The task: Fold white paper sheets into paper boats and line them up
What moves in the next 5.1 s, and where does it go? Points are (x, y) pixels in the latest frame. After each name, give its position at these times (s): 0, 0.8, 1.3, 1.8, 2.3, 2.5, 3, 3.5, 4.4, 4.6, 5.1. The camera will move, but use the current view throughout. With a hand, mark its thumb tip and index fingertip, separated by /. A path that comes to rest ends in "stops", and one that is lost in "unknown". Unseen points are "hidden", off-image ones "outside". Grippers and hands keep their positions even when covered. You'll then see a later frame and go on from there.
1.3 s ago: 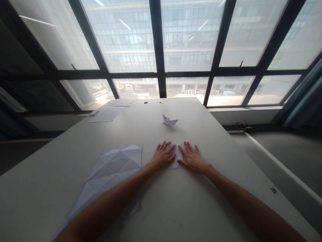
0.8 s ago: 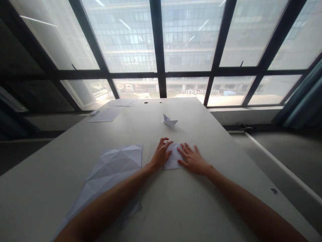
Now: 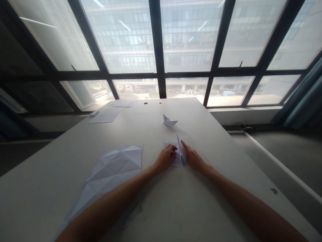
left hand: (174, 153)/(178, 150) (174, 159)/(179, 154) (176, 159)/(180, 153) (177, 159)/(181, 152) (177, 159)/(181, 151) (177, 159)/(181, 151) (179, 162)/(182, 152) (179, 161)/(177, 147) (178, 159)/(178, 146) unknown
right hand: (187, 155)/(182, 139) (197, 141)/(199, 133) (195, 144)/(197, 133) (195, 143)/(197, 133) (198, 139)/(198, 132) (202, 135)/(197, 133) (201, 135)/(193, 133) unknown

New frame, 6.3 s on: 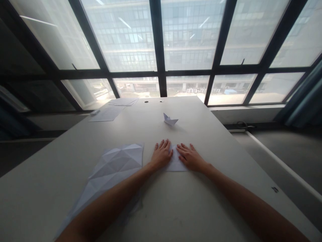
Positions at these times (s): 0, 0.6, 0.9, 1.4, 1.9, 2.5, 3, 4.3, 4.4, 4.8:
folded white paper sheet: (176, 158) (177, 157) (181, 157) (182, 157) (182, 155) (179, 154) (178, 153) (181, 152) (181, 152) (179, 148)
left hand: (172, 150)/(171, 142) (176, 152)/(179, 142) (182, 163)/(183, 148) (183, 168)/(185, 150) (182, 164)/(183, 148) (177, 155)/(183, 149) (178, 153)/(180, 153) (181, 163)/(183, 151) (182, 165)/(183, 150) (177, 153)/(180, 150)
right hand: (179, 157)/(175, 148) (183, 154)/(178, 145) (183, 153)/(179, 145) (183, 152)/(180, 144) (183, 152)/(180, 145) (183, 153)/(179, 146) (182, 154)/(178, 154) (186, 150)/(184, 148) (187, 150)/(184, 148) (181, 154)/(180, 152)

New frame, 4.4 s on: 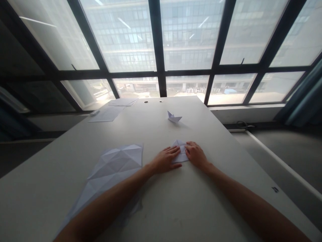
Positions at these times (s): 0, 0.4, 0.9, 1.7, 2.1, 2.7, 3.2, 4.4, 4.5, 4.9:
folded white paper sheet: (181, 152) (179, 148) (178, 149) (178, 149) (178, 148) (178, 146) (177, 144) stops
left hand: (181, 166)/(183, 150) (177, 153)/(180, 150) (169, 147)/(172, 143) (178, 157)/(176, 144) (176, 155)/(175, 144) (174, 151)/(176, 146) (166, 149)/(172, 143) (170, 150)/(165, 142) (169, 149)/(166, 142) (169, 147)/(170, 139)
right hand: (186, 150)/(184, 148) (180, 154)/(180, 152) (188, 147)/(189, 144) (180, 154)/(180, 145) (182, 155)/(181, 144) (184, 150)/(181, 148) (189, 149)/(182, 145) (188, 149)/(191, 143) (188, 148)/(190, 143) (187, 147)/(186, 141)

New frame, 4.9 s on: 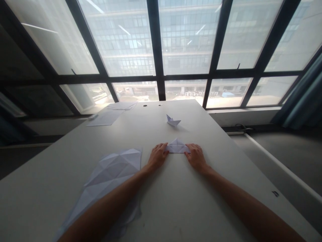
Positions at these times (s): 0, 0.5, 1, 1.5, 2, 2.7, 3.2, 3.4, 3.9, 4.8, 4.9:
left hand: (168, 151)/(169, 144) (169, 153)/(171, 142) (171, 152)/(171, 142) (167, 145)/(167, 142) (169, 151)/(169, 151) (172, 154)/(173, 153) (170, 151)/(170, 152) (168, 148)/(167, 145) stops
right hand: (186, 151)/(185, 145) (185, 150)/(187, 141) (187, 148)/(186, 147) (191, 144)/(191, 144) (190, 145)/(190, 145) (191, 145)/(191, 144) (191, 145)/(191, 145) (190, 145)/(190, 145) (190, 144)/(190, 146) (195, 140)/(191, 140) (193, 143)/(190, 140)

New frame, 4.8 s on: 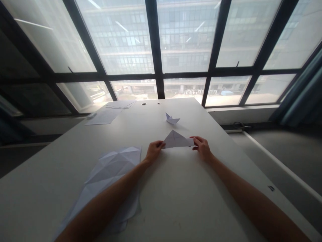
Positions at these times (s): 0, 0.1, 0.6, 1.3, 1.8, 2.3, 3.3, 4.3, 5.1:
folded white paper sheet: (176, 140) (176, 140) (175, 140) (174, 139) (177, 139) (177, 139) (178, 150) (180, 152) (178, 153)
left hand: (166, 143)/(167, 145) (166, 143)/(167, 144) (165, 142)/(166, 143) (164, 142)/(165, 143) (167, 143)/(167, 144) (167, 144)/(168, 145) (170, 154)/(175, 144) (176, 160)/(182, 152) (176, 160)/(181, 151)
right hand: (194, 138)/(190, 138) (192, 140)/(189, 138) (189, 143)/(191, 140) (186, 145)/(185, 145) (191, 140)/(192, 137) (191, 140)/(190, 138) (192, 144)/(192, 141) (182, 151)/(184, 144) (170, 166)/(176, 147)

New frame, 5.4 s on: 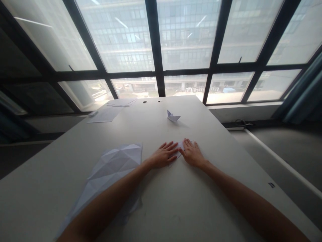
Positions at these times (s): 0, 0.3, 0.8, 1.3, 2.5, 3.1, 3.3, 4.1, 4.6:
folded white paper sheet: (179, 150) (178, 150) (177, 147) (177, 147) (173, 148) (177, 151) (178, 150) (177, 153) (179, 153)
left hand: (177, 158)/(181, 148) (176, 155)/(181, 149) (176, 156)/(176, 148) (172, 150)/(175, 143) (168, 144)/(170, 138) (176, 156)/(178, 144) (176, 157)/(179, 147) (177, 158)/(178, 145) (176, 156)/(178, 145)
right hand: (179, 149)/(182, 141) (185, 147)/(187, 139) (180, 152)/(180, 146) (180, 151)/(179, 146) (183, 153)/(173, 144) (179, 154)/(176, 143) (183, 150)/(181, 142) (180, 153)/(176, 144) (185, 146)/(182, 141)

